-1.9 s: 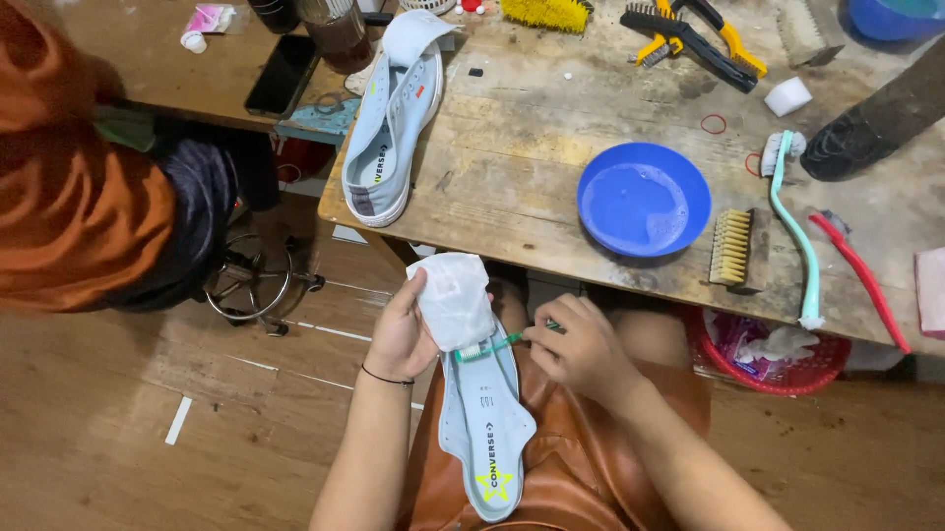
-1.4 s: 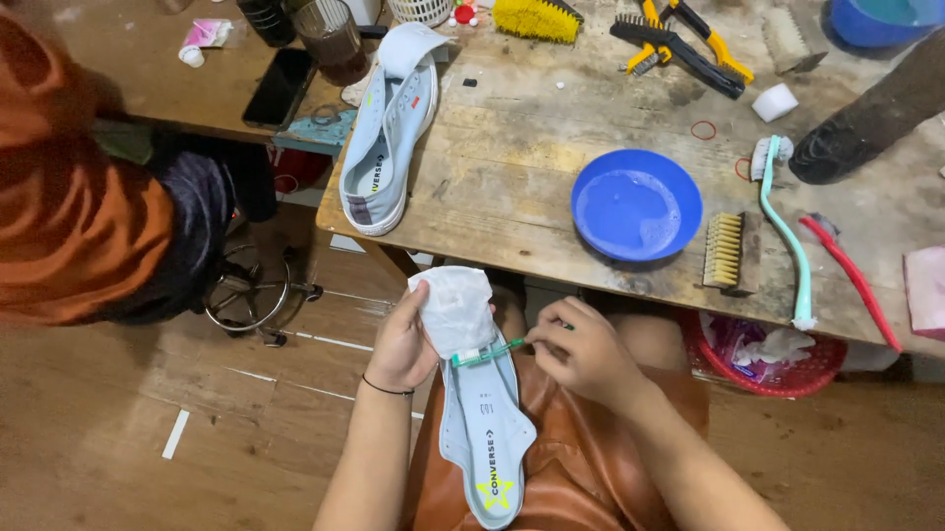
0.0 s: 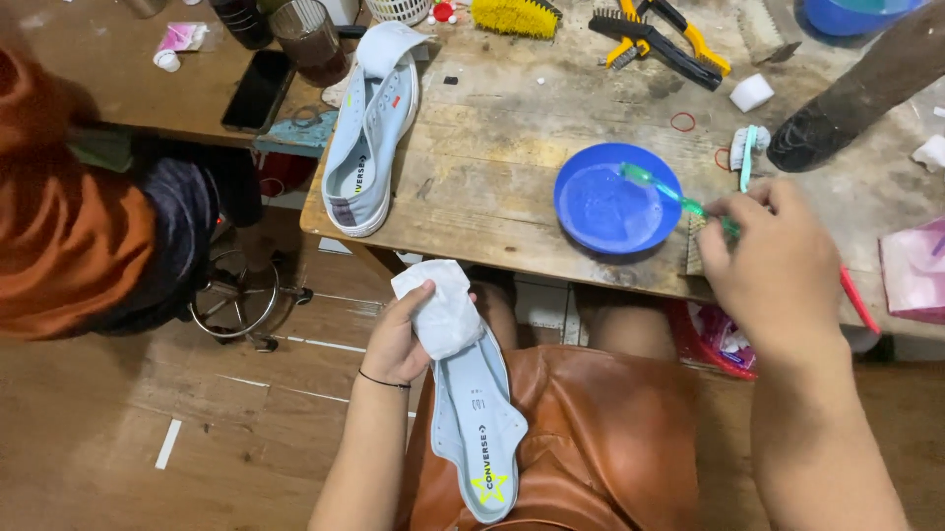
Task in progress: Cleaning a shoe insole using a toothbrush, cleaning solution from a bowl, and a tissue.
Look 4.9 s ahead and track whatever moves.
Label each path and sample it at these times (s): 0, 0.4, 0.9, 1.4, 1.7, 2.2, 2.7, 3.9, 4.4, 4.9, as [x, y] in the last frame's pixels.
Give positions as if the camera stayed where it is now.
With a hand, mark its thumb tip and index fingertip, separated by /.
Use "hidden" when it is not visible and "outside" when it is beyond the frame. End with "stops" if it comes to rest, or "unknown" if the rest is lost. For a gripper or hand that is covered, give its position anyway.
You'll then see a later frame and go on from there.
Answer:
green toothbrush: [679, 199] [550, 271] [489, 294] [487, 307] [487, 300] [488, 313] [506, 302] [492, 340] [524, 400] [536, 390]
left hand: [431, 285]/[450, 271] [441, 280]/[451, 275] [440, 284]/[449, 275] [434, 288]/[443, 277] [438, 292]/[442, 279] [445, 292]/[442, 284] [461, 301]/[446, 286] [457, 320]/[444, 311] [471, 419]/[474, 412] [481, 415]/[486, 407]
right hand: [716, 229]/[713, 218] [592, 301]/[583, 292] [520, 320]/[510, 311] [511, 333]/[502, 322] [516, 325]/[504, 315] [519, 331]/[507, 321] [531, 328]/[521, 317] [517, 357]/[508, 351] [563, 401]/[550, 395] [583, 399]/[567, 390]

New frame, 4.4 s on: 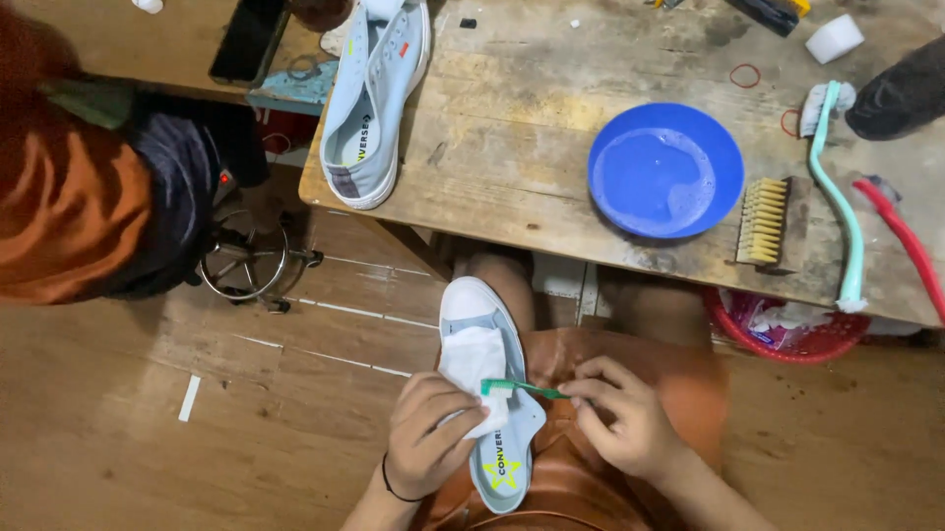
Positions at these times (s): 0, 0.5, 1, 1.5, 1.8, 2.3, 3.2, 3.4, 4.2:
green toothbrush: [537, 391] [552, 384] [680, 297] [695, 186] [733, 168] [585, 350] [548, 384] [543, 385] [532, 345]
left hand: [481, 421]/[484, 411] [492, 416]/[497, 408] [491, 414]/[501, 410] [496, 415]/[506, 409] [497, 413]/[505, 407] [502, 409]/[475, 410] [496, 408]/[498, 404] [495, 410]/[499, 406] [506, 414]/[517, 406]
right hand: [580, 394]/[566, 388] [603, 396]/[586, 386] [738, 330]/[724, 307] [739, 198]/[732, 187] [785, 197]/[780, 177] [648, 367]/[630, 351] [595, 394]/[577, 385] [591, 392]/[570, 385] [571, 363]/[559, 349]

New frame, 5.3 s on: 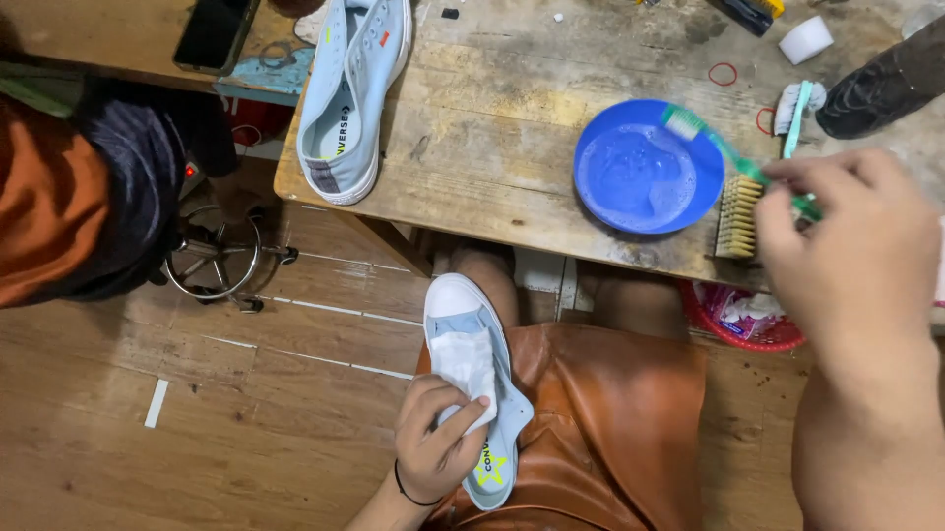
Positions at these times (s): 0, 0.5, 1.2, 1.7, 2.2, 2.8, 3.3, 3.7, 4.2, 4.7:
green toothbrush: [738, 162] [531, 343] [498, 317] [495, 332] [505, 325] [521, 309] [679, 172] [720, 166] [526, 332] [512, 348]
left hand: [475, 404]/[484, 399] [471, 405]/[477, 402] [495, 412]/[506, 408] [507, 407]/[512, 407] [491, 402]/[501, 402] [487, 405]/[500, 404] [481, 411]/[492, 406] [478, 411]/[493, 408] [488, 414]/[501, 409] [490, 411]/[504, 407]
right hand: [783, 194]/[769, 170] [564, 362]/[553, 353] [542, 334]/[525, 324] [530, 341]/[519, 335] [540, 345]/[529, 333] [570, 329]/[561, 312] [732, 192]/[720, 180] [779, 189]/[758, 169] [578, 350]/[562, 335] [552, 357]/[538, 346]

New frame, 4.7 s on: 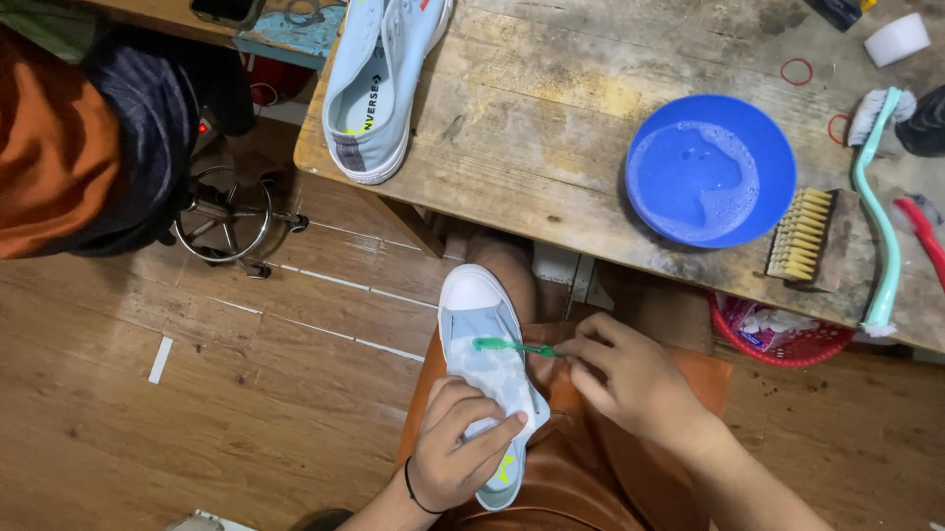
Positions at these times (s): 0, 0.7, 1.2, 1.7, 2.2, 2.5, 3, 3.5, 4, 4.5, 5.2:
green toothbrush: [532, 350] [540, 333] [736, 190] [800, 174] [539, 374] [541, 373] [546, 348] [544, 348] [543, 323] [546, 354] [721, 195]
left hand: [509, 418]/[524, 417] [512, 421]/[525, 419] [512, 418]/[525, 415] [509, 420]/[523, 417] [514, 417]/[523, 419] [516, 414]/[522, 416] [515, 416]/[523, 416] [513, 418]/[525, 417] [515, 486]/[467, 483] [435, 417]/[475, 374] [412, 412]/[481, 378]
right hand: [574, 363]/[559, 350] [595, 363]/[581, 338] [793, 213]/[784, 199] [852, 223]/[835, 198] [589, 394]/[569, 380] [590, 387]/[572, 371] [584, 370]/[577, 356] [582, 370]/[573, 353] [521, 385]/[527, 356] [553, 391]/[544, 356] [757, 213]/[752, 199]

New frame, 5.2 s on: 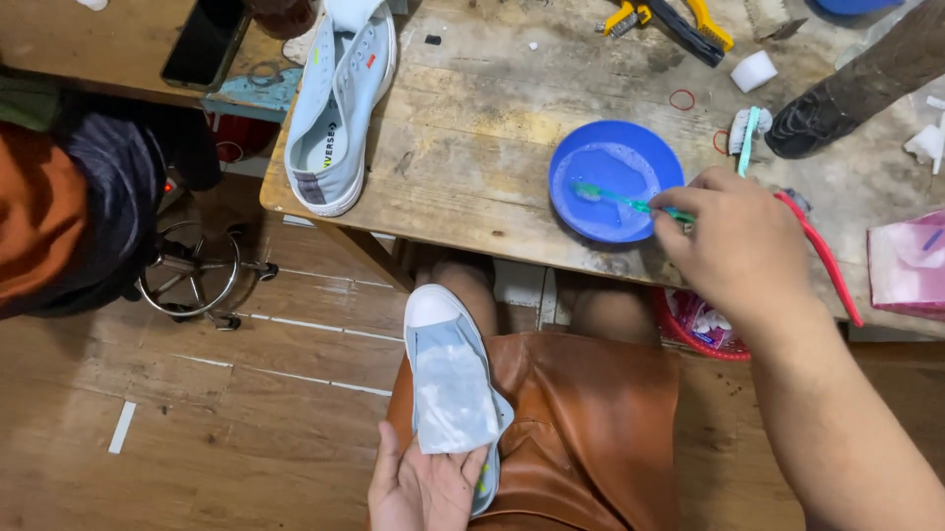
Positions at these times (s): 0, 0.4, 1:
green toothbrush: [632, 204] [683, 187] [489, 427]
right hand: [660, 215]/[657, 205] [719, 208]/[711, 195] [525, 435]/[516, 427]

